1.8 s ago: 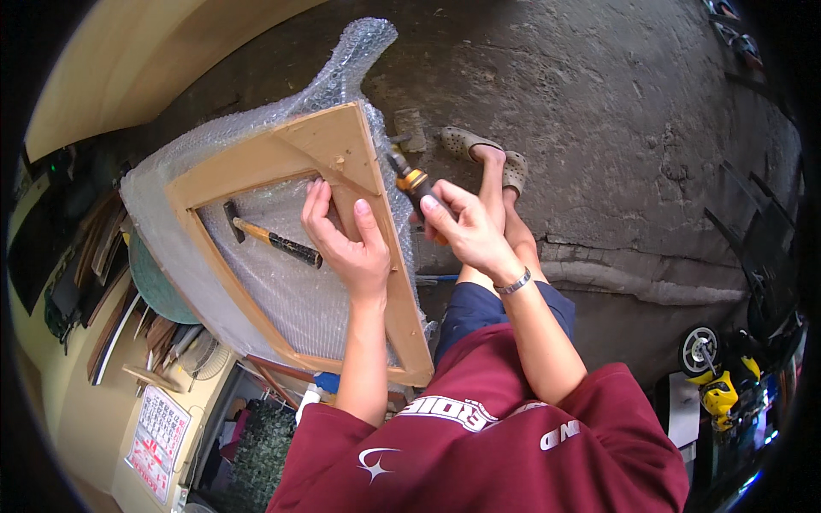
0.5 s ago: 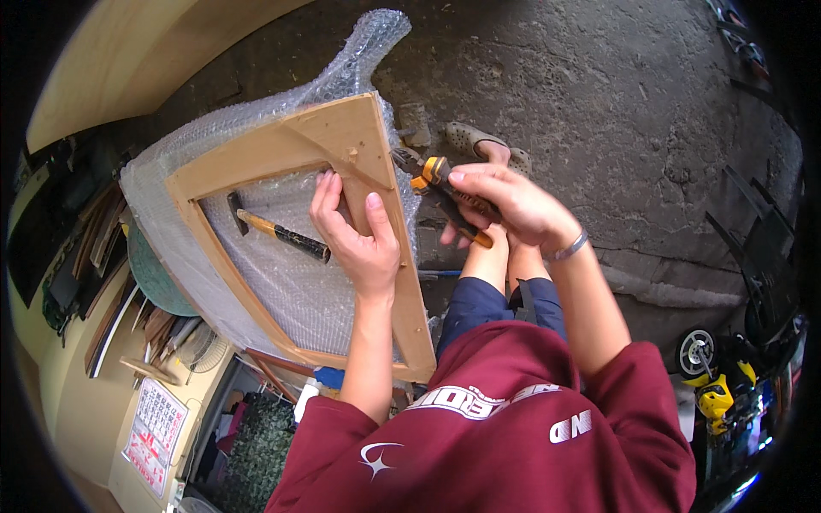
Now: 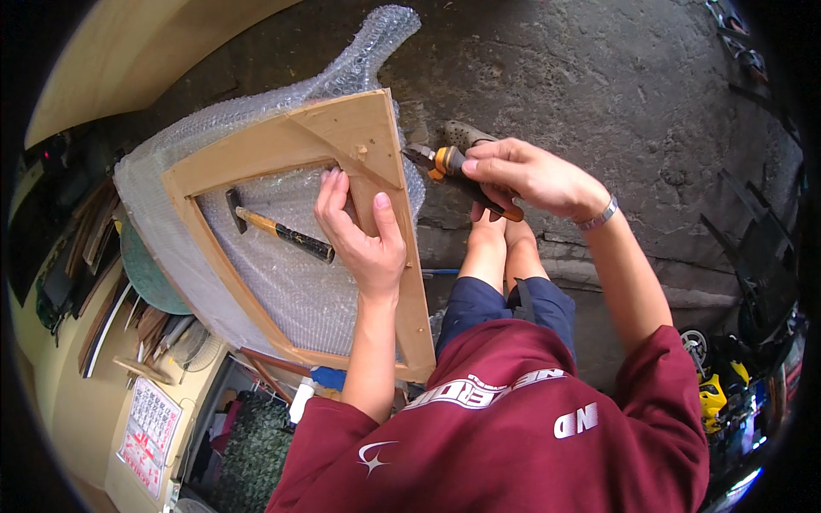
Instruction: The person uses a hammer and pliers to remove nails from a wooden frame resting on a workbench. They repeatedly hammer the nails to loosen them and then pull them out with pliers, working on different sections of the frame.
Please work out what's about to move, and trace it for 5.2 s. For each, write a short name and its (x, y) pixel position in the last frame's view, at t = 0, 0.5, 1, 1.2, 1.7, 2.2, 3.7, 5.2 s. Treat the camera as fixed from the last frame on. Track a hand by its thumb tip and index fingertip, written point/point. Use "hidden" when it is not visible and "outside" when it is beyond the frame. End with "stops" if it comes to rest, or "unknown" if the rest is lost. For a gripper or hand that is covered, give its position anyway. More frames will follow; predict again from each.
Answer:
light wooden frame: (305, 246) (306, 244) (313, 241) (318, 237) (332, 226) (331, 225) (312, 248) (306, 272)
orange and black cutting pliers: (455, 172) (448, 154) (428, 177) (416, 182) (392, 196) (395, 197) (421, 181) (310, 278)
wooden-handled hammer: (273, 227) (273, 227) (273, 227) (273, 227) (273, 227) (273, 227) (273, 227) (494, 234)
left hand: (380, 194)/(345, 174) (379, 195)/(344, 175) (377, 195)/(340, 175) (373, 196)/(337, 178) (368, 200)/(329, 181) (367, 200)/(328, 182) (381, 191)/(347, 172) (385, 183)/(369, 148)
right hand: (463, 169)/(470, 191) (461, 179)/(478, 164) (437, 196)/(458, 196) (423, 205)/(439, 199) (397, 218)/(407, 211) (399, 219)/(415, 216) (415, 203)/(435, 209) (474, 270)/(453, 258)

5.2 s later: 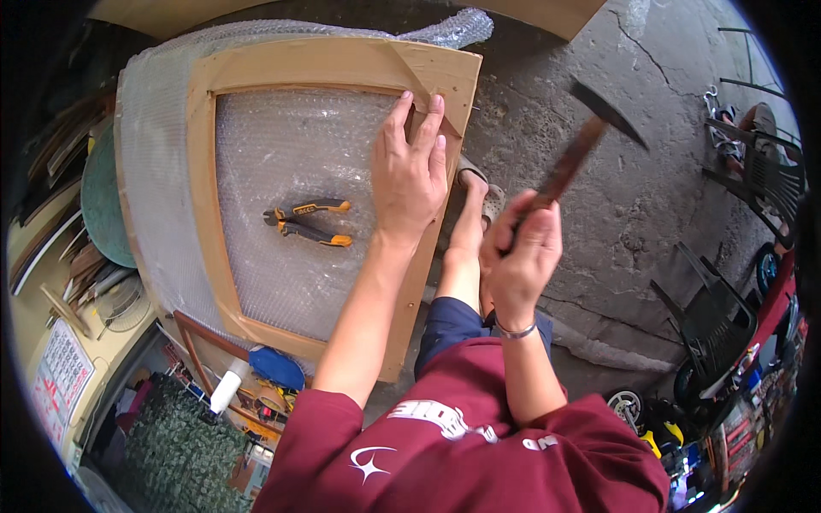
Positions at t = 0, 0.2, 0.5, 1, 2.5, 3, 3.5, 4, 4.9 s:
light wooden frame: (321, 199) (327, 194) (330, 191) (330, 189) (332, 186) (330, 185) (330, 184) (328, 184) (317, 212)
wooden-handled hammer: (567, 167) (510, 179) (505, 168) (504, 175) (491, 167) (487, 167) (486, 167) (601, 35) (337, 8)
left hand: (438, 136)/(443, 97) (439, 134)/(444, 97) (439, 134)/(443, 99) (438, 137)/(442, 100) (437, 136)/(440, 100) (435, 136)/(438, 102) (434, 138)/(438, 101) (408, 168)/(396, 132) (315, 351)/(313, 350)
right hand: (530, 207)/(500, 204) (514, 206)/(485, 220) (502, 194)/(473, 206) (496, 204)/(467, 215) (496, 193)/(468, 210) (499, 195)/(469, 210) (486, 200)/(463, 215) (567, 58)/(576, 79) (346, 19)/(369, 6)

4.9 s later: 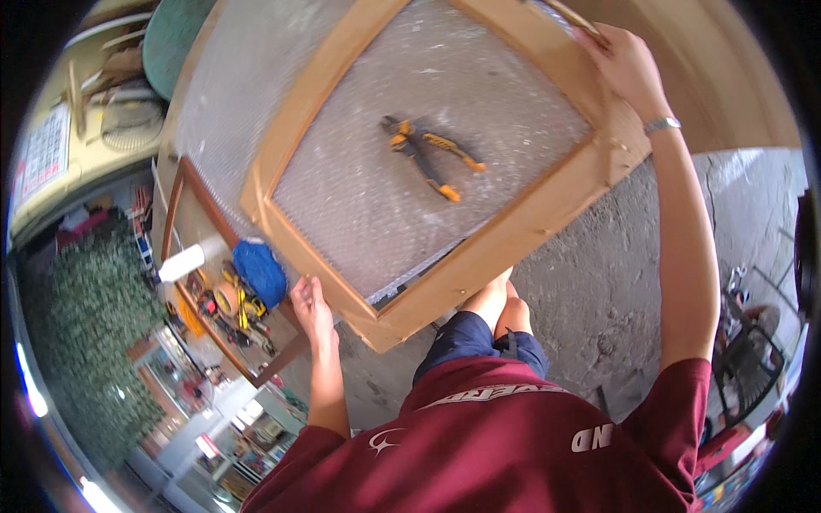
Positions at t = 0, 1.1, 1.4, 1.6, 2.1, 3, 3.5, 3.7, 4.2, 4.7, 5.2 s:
light wooden frame: (430, 154) (402, 173) (399, 168) (398, 163) (416, 151) (388, 156) (387, 150) (387, 150) (387, 150) (402, 148) (409, 150)
wooden-handled hammer: (573, 19) (591, 9) (599, 4) (626, 5) (672, 275) (485, 326) (494, 334) (490, 332) (507, 336) (514, 312) (497, 339)
left hand: (312, 278)/(306, 277) (299, 291)/(301, 279) (288, 296)/(291, 282) (275, 290)/(277, 274) (212, 165)/(218, 152) (281, 33)/(269, 21) (303, 39)/(311, 29) (303, 39)/(303, 36) (289, 49)/(285, 45) (293, 37)/(290, 37) (293, 32)/(294, 27)
right hand: (575, 32)/(588, 36) (584, 26)/(604, 48) (588, 24)/(604, 47) (610, 24)/(619, 48) (651, 255)/(629, 254) (474, 310)/(464, 296) (483, 307)/(474, 300) (478, 307)/(466, 299) (495, 315)/(479, 309) (496, 301)/(502, 283) (469, 312)/(475, 290)

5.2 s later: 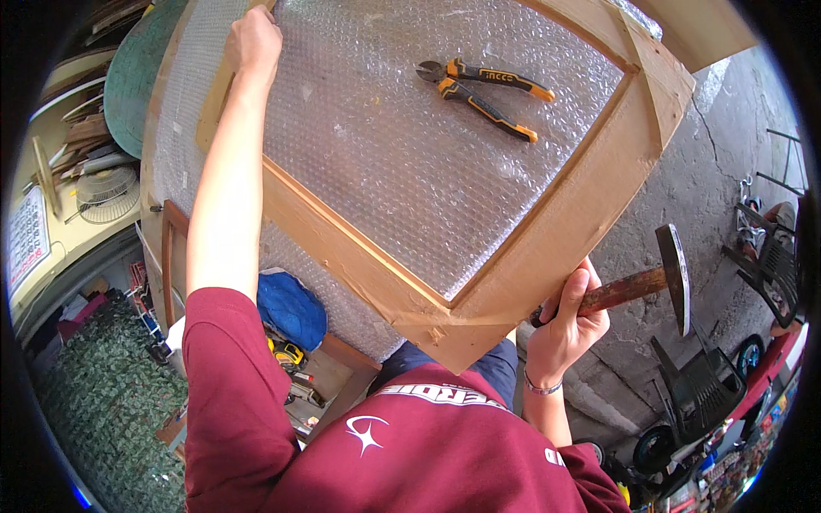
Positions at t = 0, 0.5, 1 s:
light wooden frame: (436, 118) (432, 123) (417, 124)
wooden-handled hammer: (620, 291) (613, 267) (608, 257)
left hand: (269, 23)/(269, 19) (248, 60)/(251, 51) (261, 343)/(260, 333)
right hand: (583, 270)/(572, 246) (582, 253)/(569, 233) (587, 250)/(573, 238)

